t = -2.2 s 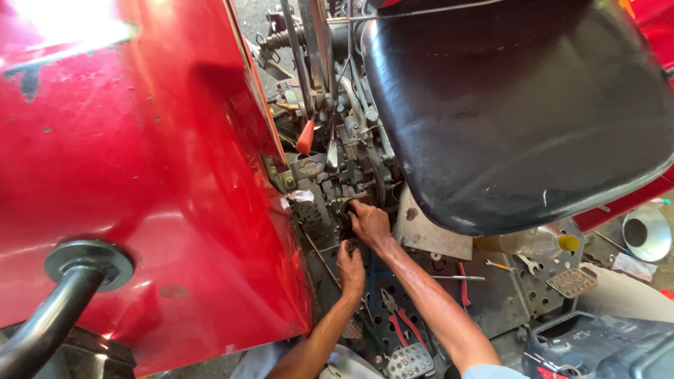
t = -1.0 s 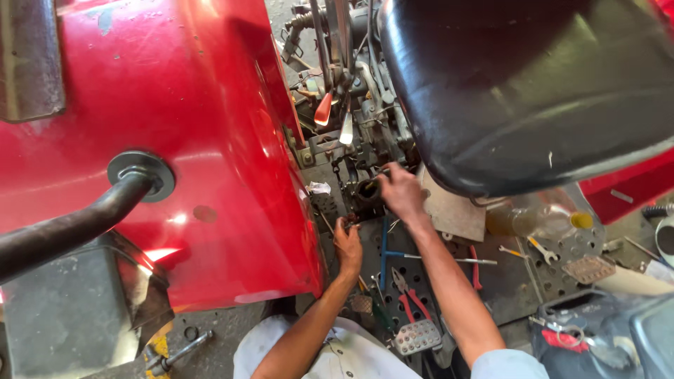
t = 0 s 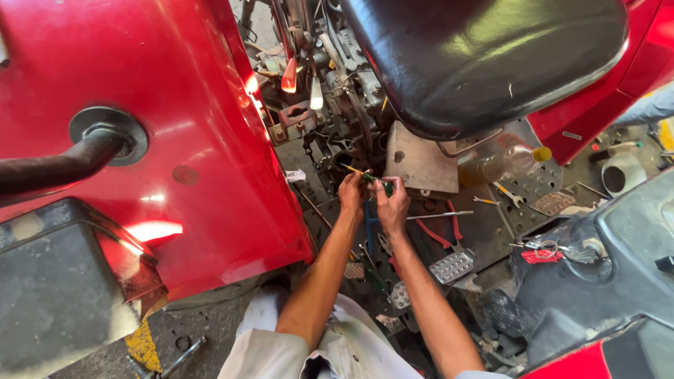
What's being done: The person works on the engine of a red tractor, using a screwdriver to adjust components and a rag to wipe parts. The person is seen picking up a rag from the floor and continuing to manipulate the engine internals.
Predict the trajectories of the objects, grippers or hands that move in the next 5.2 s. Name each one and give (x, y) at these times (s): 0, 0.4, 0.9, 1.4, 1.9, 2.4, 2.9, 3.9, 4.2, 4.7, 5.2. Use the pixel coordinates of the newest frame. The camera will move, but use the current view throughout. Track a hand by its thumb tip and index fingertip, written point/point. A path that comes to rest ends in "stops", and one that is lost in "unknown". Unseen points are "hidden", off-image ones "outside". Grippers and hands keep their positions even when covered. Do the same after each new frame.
green-handled screwdriver: (369, 178) (362, 178) (356, 166) (357, 166) (363, 176) (360, 173) (365, 170) (358, 182) (358, 175) (358, 181) (347, 164)
right hand: (379, 181)/(383, 182) (367, 198)/(371, 179) (366, 182)/(364, 167) (365, 174)/(367, 170) (366, 186)/(366, 175) (371, 185)/(369, 175) (367, 182)/(367, 178) (360, 196)/(359, 187) (364, 185)/(363, 175) (356, 192)/(360, 184) (340, 199)/(324, 181)

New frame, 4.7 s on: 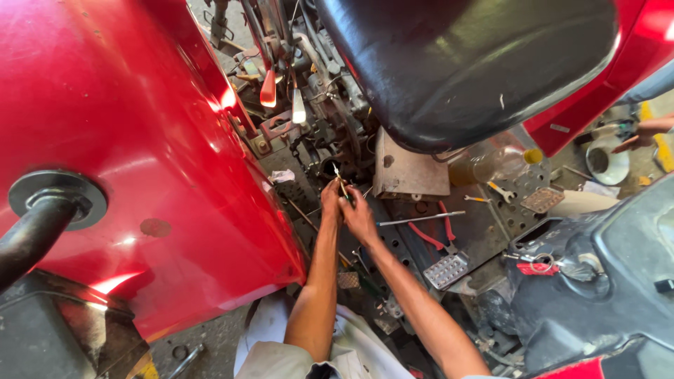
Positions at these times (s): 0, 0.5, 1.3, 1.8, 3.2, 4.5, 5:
green-handled screwdriver: (344, 189) (331, 174) (334, 126) (316, 125) (358, 169) (403, 232) (336, 329)
left hand: (337, 176)/(346, 179) (342, 188)/(337, 185) (328, 187)/(318, 179) (329, 185)/(321, 176) (324, 185)/(315, 166) (337, 212)/(333, 193) (281, 367)/(293, 349)
right hand: (342, 202)/(346, 191) (326, 211)/(307, 193) (321, 126)/(324, 124) (313, 133)/(309, 125) (351, 163)/(346, 162) (426, 234)/(410, 230) (367, 334)/(345, 333)

